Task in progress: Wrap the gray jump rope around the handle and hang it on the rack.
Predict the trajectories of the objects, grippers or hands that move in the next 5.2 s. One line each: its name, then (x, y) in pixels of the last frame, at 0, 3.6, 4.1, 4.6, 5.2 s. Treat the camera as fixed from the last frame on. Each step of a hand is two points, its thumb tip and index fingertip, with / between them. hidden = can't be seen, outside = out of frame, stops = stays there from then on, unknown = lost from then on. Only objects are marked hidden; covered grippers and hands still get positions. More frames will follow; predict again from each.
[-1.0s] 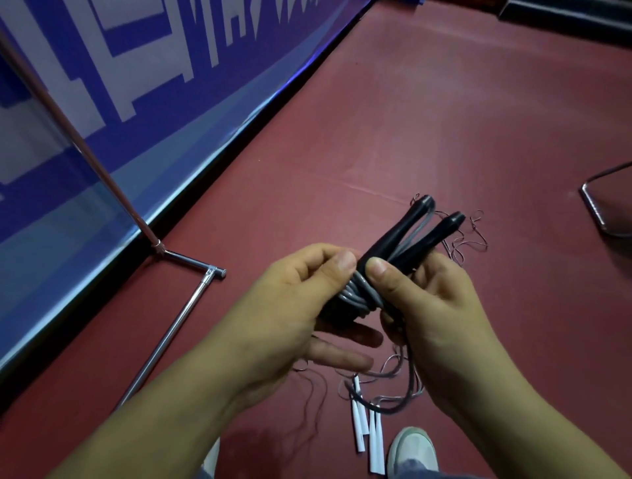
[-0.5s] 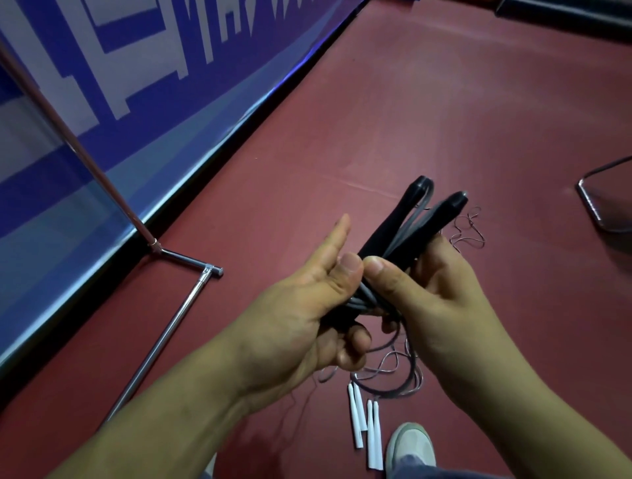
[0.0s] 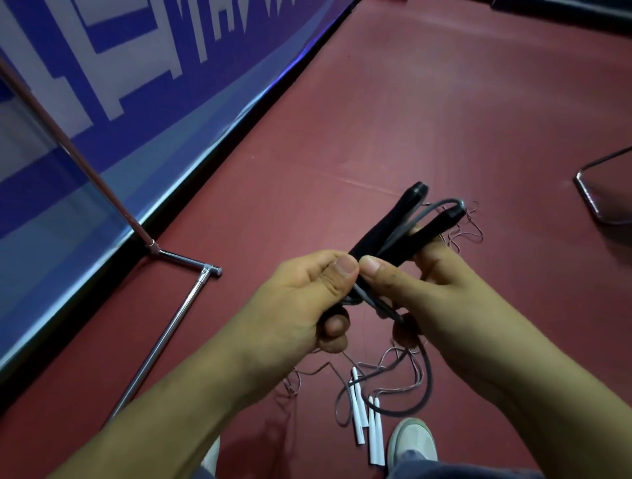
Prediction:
gray jump rope with black handles: (375, 257) hidden (355, 235) (338, 228) (363, 246)

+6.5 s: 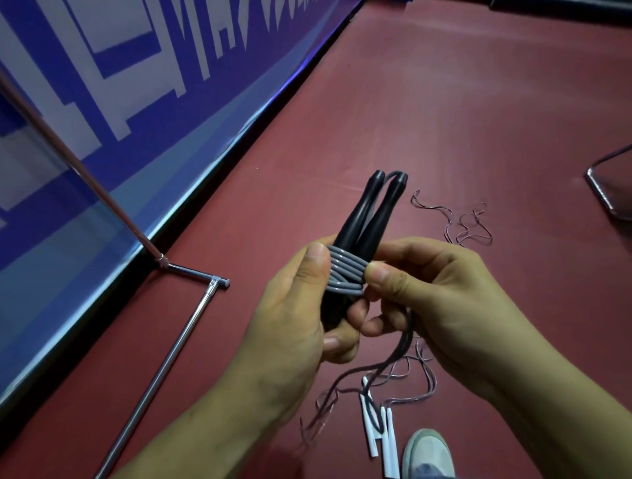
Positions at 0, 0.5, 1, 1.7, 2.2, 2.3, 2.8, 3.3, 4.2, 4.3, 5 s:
gray jump rope with black handles: (354, 255) (358, 258) (363, 263) (361, 268) (364, 274) (367, 272) (374, 267) (379, 267) (360, 279) (354, 278) (369, 266)

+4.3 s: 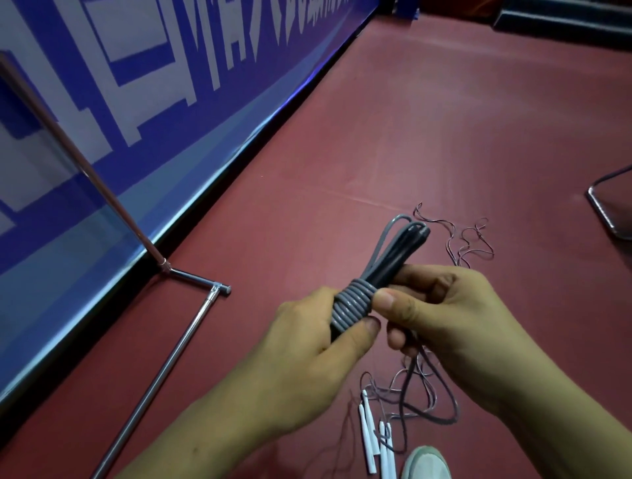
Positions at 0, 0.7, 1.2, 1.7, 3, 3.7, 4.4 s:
gray jump rope with black handles: (363, 292) (380, 282) (367, 295) (375, 293) (356, 297) (359, 300) (359, 290)
left hand: (375, 322)/(355, 325) (364, 289)/(402, 345) (374, 322)/(351, 288) (386, 352)/(404, 332) (379, 336)/(351, 283) (389, 366)/(418, 321) (377, 304)/(373, 297)
right hand: (374, 304)/(357, 290) (387, 289)/(361, 279) (361, 299)/(358, 297) (390, 308)/(364, 268) (371, 307)/(351, 279) (380, 311)/(343, 274) (366, 290)/(363, 271)

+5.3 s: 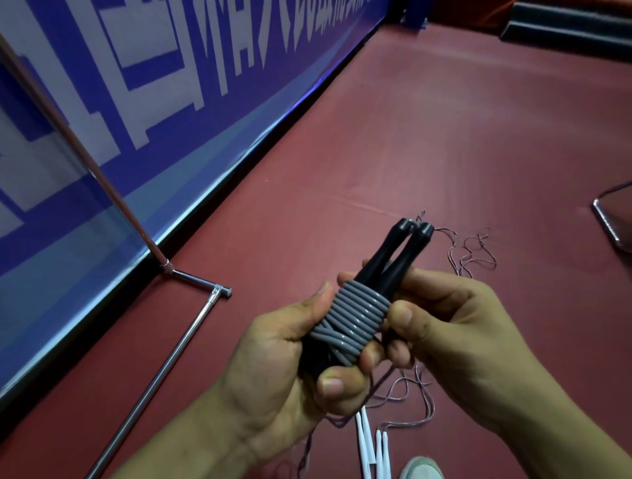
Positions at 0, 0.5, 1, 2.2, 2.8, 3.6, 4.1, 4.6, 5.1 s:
gray jump rope with black handles: (363, 301) (362, 308) (362, 315) (349, 319) (354, 311) (353, 308) (359, 312) (366, 317) (344, 317)

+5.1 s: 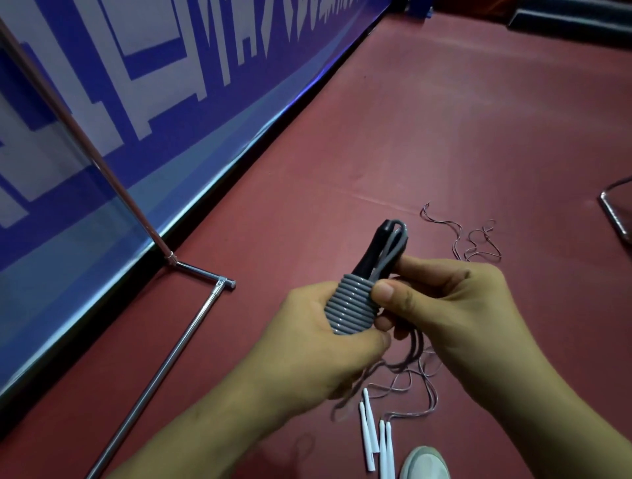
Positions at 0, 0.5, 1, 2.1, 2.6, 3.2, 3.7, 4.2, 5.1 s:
gray jump rope with black handles: (354, 304) (355, 308) (356, 312) hidden (360, 310) (355, 299) (364, 303) (367, 302) (372, 312)

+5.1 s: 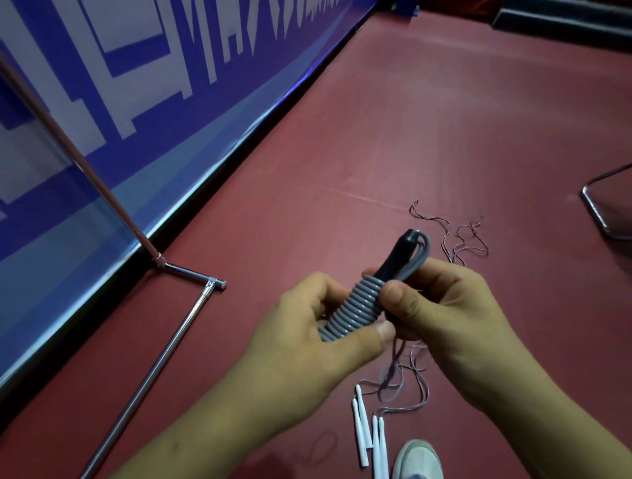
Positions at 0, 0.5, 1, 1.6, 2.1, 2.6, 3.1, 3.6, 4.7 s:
gray jump rope with black handles: (358, 307) (350, 301) (347, 320) (342, 331) (358, 332) (353, 310) (368, 309) (361, 310) (355, 314)
left hand: (397, 337)/(365, 316) (354, 305)/(354, 327) (344, 255)/(375, 337) (352, 271)/(386, 354) (374, 288)/(384, 316) (375, 316)/(379, 263) (383, 314)/(371, 274) (365, 297)/(364, 277) (346, 286)/(364, 259)
right hand: (378, 293)/(364, 277) (369, 294)/(360, 289) (375, 302)/(356, 306) (378, 303)/(338, 263) (386, 306)/(364, 294) (369, 295)/(368, 283) (400, 284)/(390, 288) (387, 282)/(359, 287) (398, 294)/(357, 289)

